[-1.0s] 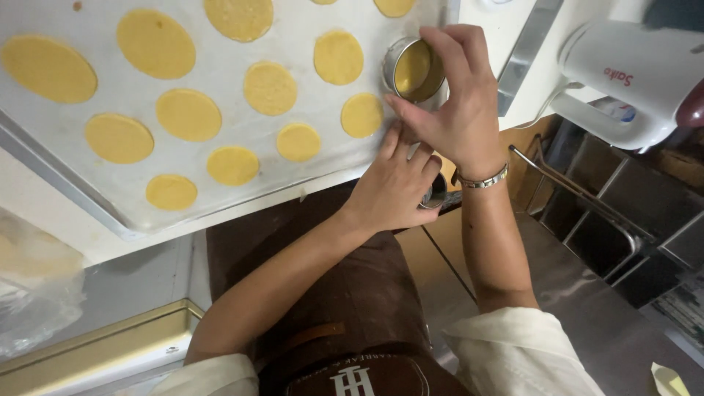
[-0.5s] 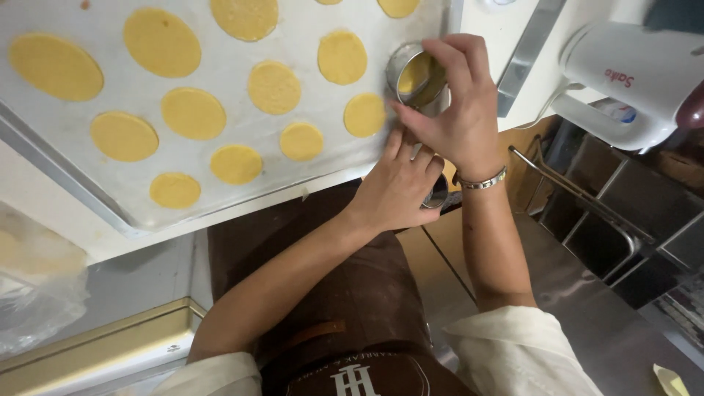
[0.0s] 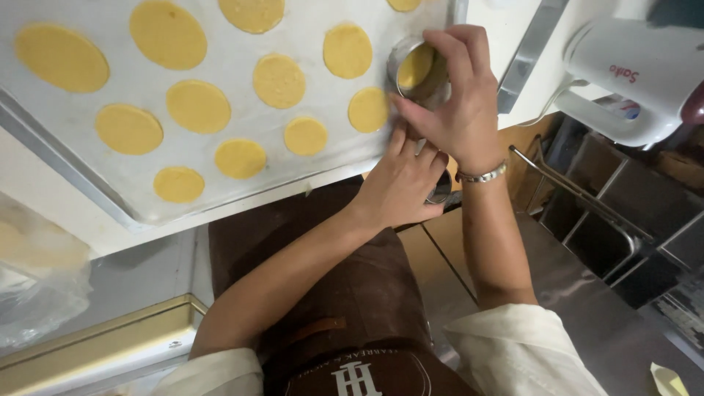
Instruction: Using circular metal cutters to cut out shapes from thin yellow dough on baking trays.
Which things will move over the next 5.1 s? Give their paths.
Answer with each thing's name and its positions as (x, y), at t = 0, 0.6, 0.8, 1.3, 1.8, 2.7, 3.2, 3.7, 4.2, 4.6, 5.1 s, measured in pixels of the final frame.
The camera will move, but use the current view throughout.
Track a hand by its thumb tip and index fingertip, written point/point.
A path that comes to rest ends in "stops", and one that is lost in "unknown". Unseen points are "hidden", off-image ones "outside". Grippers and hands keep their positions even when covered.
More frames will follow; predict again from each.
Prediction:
large round metal cutter: (417, 67) (423, 68) (453, 54) (429, 58) (426, 66) (377, 118) (378, 117) (383, 119) (374, 116) (374, 113) (382, 115)
left hand: (438, 204)/(437, 150) (434, 203)/(437, 144) (438, 204)/(431, 150) (437, 204)/(426, 152) (432, 206)/(436, 138) (443, 201)/(454, 148) stops
right hand: (399, 96)/(434, 38) (404, 98)/(442, 44) (425, 80)/(471, 28) (409, 82)/(449, 27) (404, 96)/(443, 41) (360, 146)/(378, 89) (359, 146)/(381, 89) (365, 143)/(391, 88) (354, 140)/(381, 85) (356, 138)/(383, 85) (365, 141)/(388, 88)

